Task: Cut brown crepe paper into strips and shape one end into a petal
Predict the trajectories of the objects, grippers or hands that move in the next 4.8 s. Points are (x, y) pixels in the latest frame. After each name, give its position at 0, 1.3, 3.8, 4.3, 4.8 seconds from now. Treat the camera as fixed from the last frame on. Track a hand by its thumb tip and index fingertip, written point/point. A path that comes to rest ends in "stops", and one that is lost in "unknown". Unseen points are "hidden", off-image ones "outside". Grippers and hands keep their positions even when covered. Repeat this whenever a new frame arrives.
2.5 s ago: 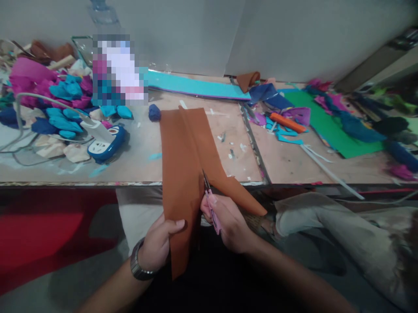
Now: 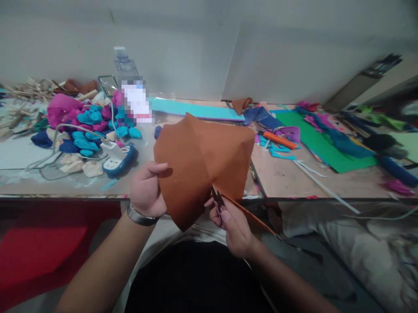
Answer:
small pink-handled scissors: hidden (218, 197) (218, 191) stops
left hand: (168, 163)/(186, 148) (168, 168)/(181, 143) (167, 168)/(182, 140) unknown

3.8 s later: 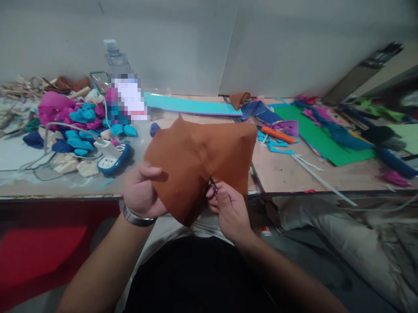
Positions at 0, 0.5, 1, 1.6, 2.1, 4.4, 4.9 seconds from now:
brown crepe paper sheet: (199, 163) (199, 165) (200, 166) (200, 167) (201, 167) (194, 138) (189, 146)
small pink-handled scissors: (214, 188) (214, 186) (213, 185) (216, 189) (215, 187) (226, 187) (220, 185)
right hand: (218, 187)/(207, 198) (219, 184)/(209, 199) (217, 183)/(211, 201) (220, 185)/(210, 203) (219, 184)/(209, 200) (221, 191)/(221, 188) (221, 186)/(217, 185)

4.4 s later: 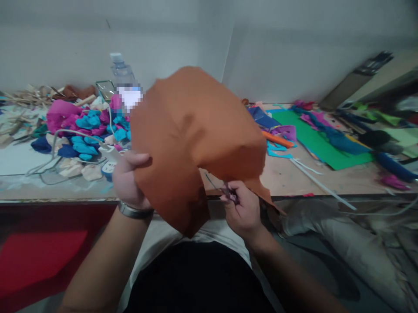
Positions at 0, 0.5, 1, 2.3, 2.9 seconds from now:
brown crepe paper sheet: (195, 143) (189, 151) (185, 157) (189, 147) (197, 134)
small pink-handled scissors: (225, 190) (220, 189) (218, 208) (211, 180) (206, 145)
right hand: (220, 194)/(221, 191) (221, 189)/(217, 189) (211, 205)/(212, 211) (212, 185)/(200, 173) (203, 136)/(200, 152)

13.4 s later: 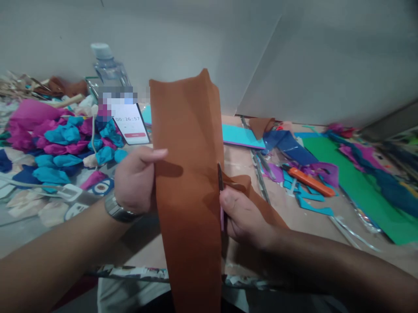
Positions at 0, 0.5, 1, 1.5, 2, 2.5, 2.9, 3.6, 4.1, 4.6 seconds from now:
brown crepe paper sheet: hidden (187, 174) (183, 180) (175, 181) (174, 184) (175, 184) (163, 186) (161, 187) (167, 184) (158, 188)
small pink-handled scissors: (221, 193) (218, 176) (211, 185) (207, 184) (206, 191) (207, 191) (206, 188) (206, 186) (209, 186) (207, 181)
right hand: (218, 193)/(198, 198) (213, 175)/(194, 188) (204, 188)/(187, 179) (205, 182)/(184, 188) (208, 187)/(192, 205) (203, 186)/(190, 207) (202, 184)/(186, 209) (203, 180)/(181, 197) (212, 179)/(185, 197) (202, 184)/(183, 184)

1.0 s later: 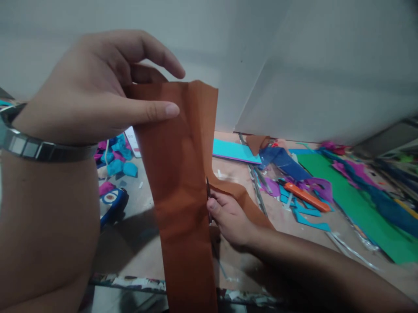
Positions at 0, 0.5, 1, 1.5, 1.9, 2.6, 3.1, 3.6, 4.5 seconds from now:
brown crepe paper sheet: (185, 191) (179, 192) (178, 194) (179, 195) (172, 195) (171, 196) (174, 194) (169, 196) (169, 196)
left hand: (137, 95)/(161, 63) (148, 110)/(170, 79) (115, 98)/(166, 83) (119, 99)/(163, 70) (157, 96)/(185, 84) (162, 120)/(189, 81) (159, 126)/(188, 81) (162, 130)/(192, 80) (156, 126)/(188, 69)
right hand: (203, 198)/(189, 191) (204, 193)/(186, 199) (206, 198)/(193, 214) (203, 196)/(190, 216) (202, 195)/(188, 217) (202, 191)/(183, 207) (209, 190)/(187, 206) (201, 195)/(185, 195) (199, 197)/(188, 188)

